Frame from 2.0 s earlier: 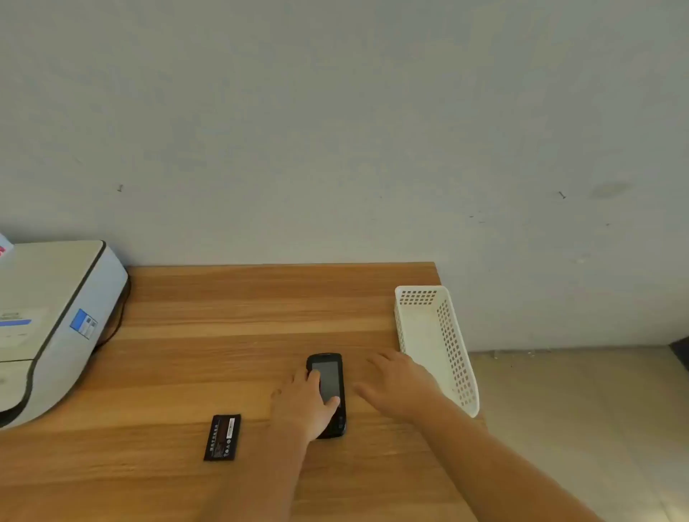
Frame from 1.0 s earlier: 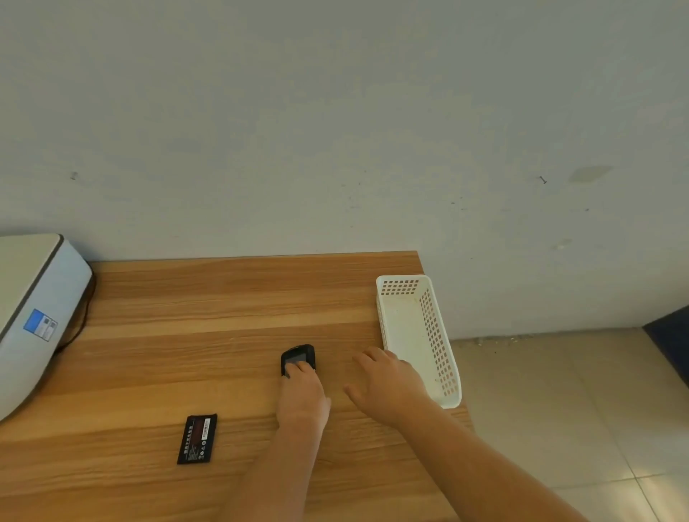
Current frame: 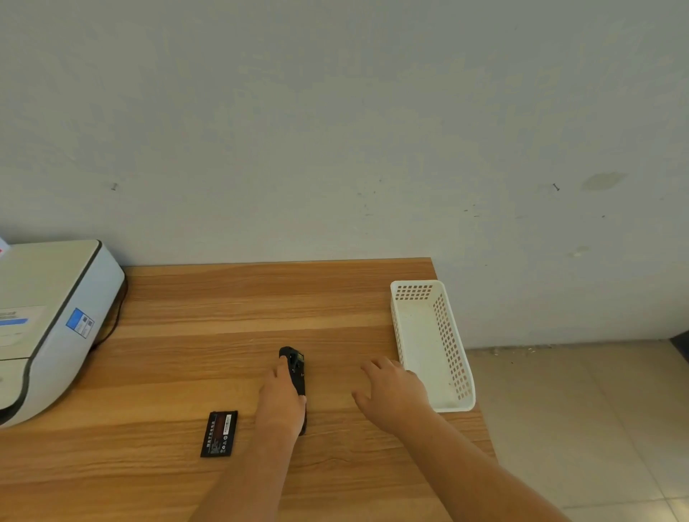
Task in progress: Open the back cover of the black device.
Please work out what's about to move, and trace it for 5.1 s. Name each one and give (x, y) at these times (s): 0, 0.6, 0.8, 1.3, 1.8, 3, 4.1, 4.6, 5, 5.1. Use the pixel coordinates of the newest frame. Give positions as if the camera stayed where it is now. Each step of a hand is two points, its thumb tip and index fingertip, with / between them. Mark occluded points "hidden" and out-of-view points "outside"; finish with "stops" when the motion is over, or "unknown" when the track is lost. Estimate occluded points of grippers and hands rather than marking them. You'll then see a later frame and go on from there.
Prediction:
black handheld device: (295, 389) (314, 390) stops
left hand: (304, 394)/(278, 355) (318, 396)/(294, 360) (315, 395)/(297, 366) (320, 400)/(303, 380) (311, 382)/(298, 368) (295, 368)/(296, 353) (302, 366)/(304, 359) stops
right hand: (352, 387)/(361, 361) (350, 387)/(356, 364) (350, 387)/(356, 363) (349, 389)/(356, 368) (330, 393)/(338, 372) (325, 365)/(331, 350) (323, 368)/(325, 364) (325, 370)/(326, 364) (329, 373)/(328, 366) (332, 377)/(331, 369)

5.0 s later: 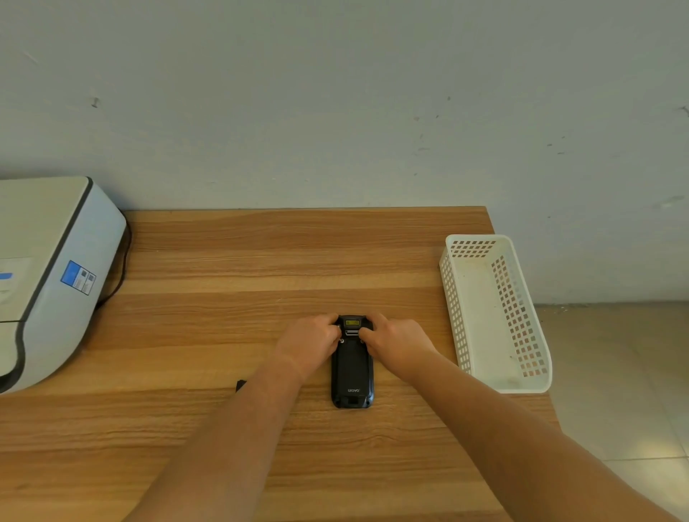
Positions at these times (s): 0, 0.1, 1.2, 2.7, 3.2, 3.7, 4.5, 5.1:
left hand: (340, 332)/(341, 325) (340, 332)/(340, 325) (344, 337)/(338, 337) (340, 340)/(340, 341) (339, 339)/(336, 336) (339, 339)/(339, 339) (338, 337)/(341, 333) (338, 331)/(342, 324)

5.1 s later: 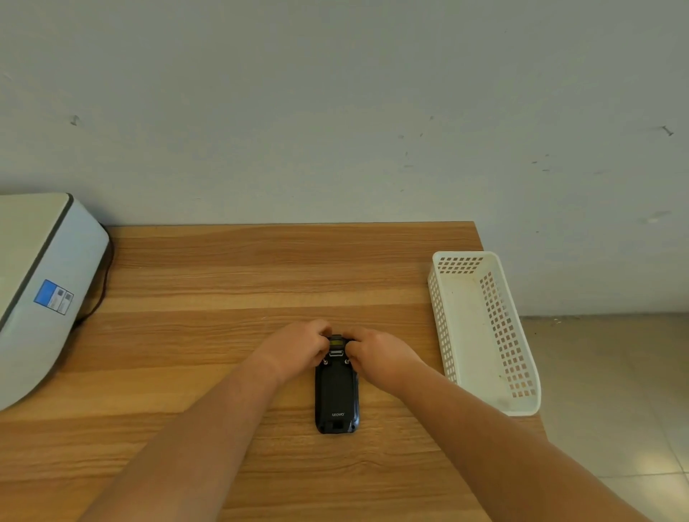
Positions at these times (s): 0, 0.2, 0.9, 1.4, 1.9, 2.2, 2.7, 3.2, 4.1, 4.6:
left hand: (323, 351)/(327, 343) (323, 349)/(329, 342) (324, 345)/(328, 337) (321, 346)/(329, 338) (323, 364)/(318, 350) (324, 368)/(318, 343) (325, 369)/(316, 343) (328, 387)/(309, 373) (332, 400)/(310, 373) (329, 428)/(312, 384)
right hand: (352, 353)/(348, 348) (351, 357)/(348, 348) (349, 355)/(346, 348) (344, 349)/(342, 344) (353, 357)/(348, 360) (353, 360)/(346, 359) (341, 355)/(346, 345) (322, 353)/(335, 326) (344, 372)/(346, 350) (319, 384)/(333, 351)

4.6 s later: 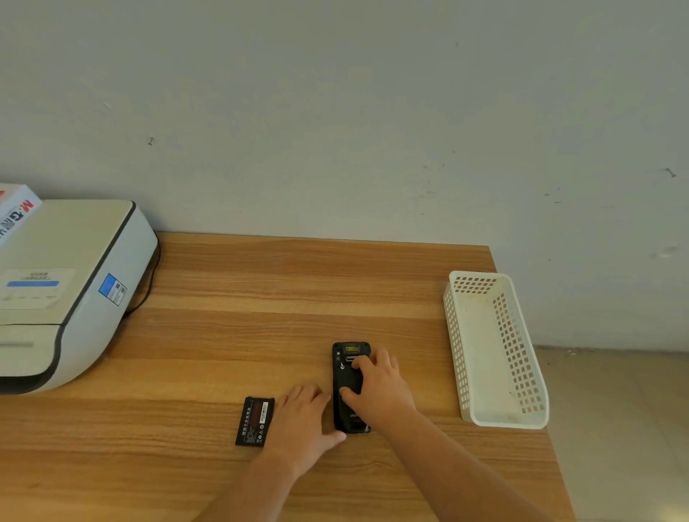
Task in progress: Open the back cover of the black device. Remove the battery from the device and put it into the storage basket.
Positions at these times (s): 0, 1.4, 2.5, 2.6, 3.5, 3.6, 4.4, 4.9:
black back cover: (352, 395) (353, 388) (416, 402) stops
left hand: (348, 426)/(333, 386) (317, 408)/(307, 385) (338, 399)/(327, 390) (339, 400)/(326, 390) (318, 404)/(309, 391) (319, 404)/(309, 391) (320, 403)/(310, 394) (319, 397)/(306, 392)
right hand: (340, 384)/(353, 356) (335, 384)/(353, 354) (403, 385)/(414, 370) (401, 383)/(414, 367) (359, 411)/(348, 380) (358, 413)/(349, 382) (344, 395)/(351, 366) (338, 399)/(358, 372)

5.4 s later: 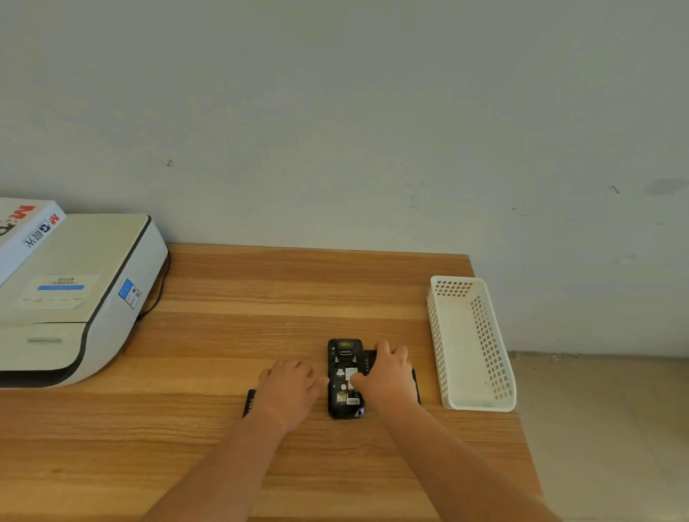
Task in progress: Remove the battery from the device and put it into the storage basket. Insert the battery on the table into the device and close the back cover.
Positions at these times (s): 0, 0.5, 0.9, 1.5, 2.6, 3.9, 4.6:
black battery with red and white label: (378, 370) (461, 333) (469, 346) (458, 357) hidden (456, 358) (456, 358)
black battery with red and white label: (259, 409) (259, 409) (259, 409) (259, 409) (259, 409) (257, 412) (315, 370)
left hand: (325, 374)/(314, 371) (342, 371)/(332, 370) (342, 374)/(331, 371) (346, 378)/(335, 372) (333, 355)/(324, 354) (256, 430)/(261, 379) (323, 385)/(319, 342)
right hand: (358, 374)/(376, 351) (443, 335)/(466, 312) (454, 351)/(473, 328) (447, 359)/(459, 343) (410, 310)/(418, 294) (363, 371)/(368, 355) (383, 368)/(387, 354)

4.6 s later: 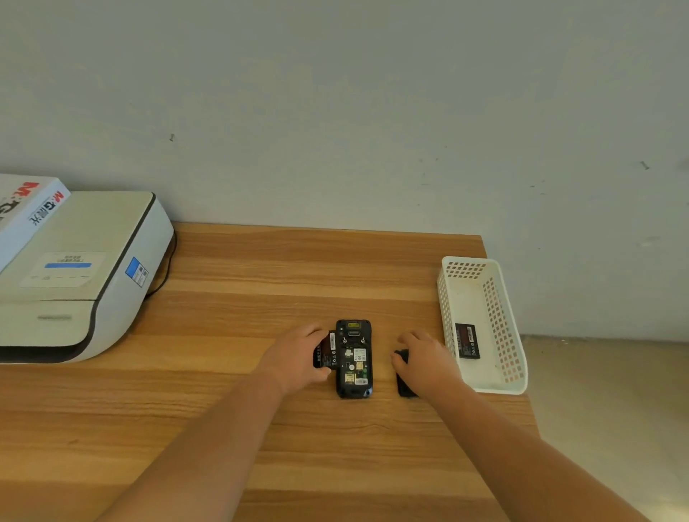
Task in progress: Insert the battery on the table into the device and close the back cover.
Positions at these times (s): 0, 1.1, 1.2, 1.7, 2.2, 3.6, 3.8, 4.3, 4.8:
black back cover: (411, 373) (411, 373) (411, 373) (411, 373) (411, 373) (410, 358) (386, 333) (355, 351) (354, 358)
black battery with red and white label: (323, 350) (354, 363) (354, 362) (355, 362) (354, 363) (356, 363) (356, 363) (356, 363) hidden
left hand: (332, 366)/(327, 323) (358, 376)/(355, 346) (359, 376)/(355, 348) (346, 368)/(342, 343) (347, 371)/(348, 344) (347, 356)/(336, 343) (342, 351)/(330, 342) (324, 358)/(317, 357) (334, 356)/(328, 355)
right hand: (392, 349)/(396, 336) (387, 361)/(387, 347) (386, 361)/(385, 348) (363, 366)/(366, 344) (362, 371)/(363, 349) (412, 348)/(410, 338) (392, 322)/(385, 311) (357, 335)/(348, 325) (358, 342)/(352, 331)

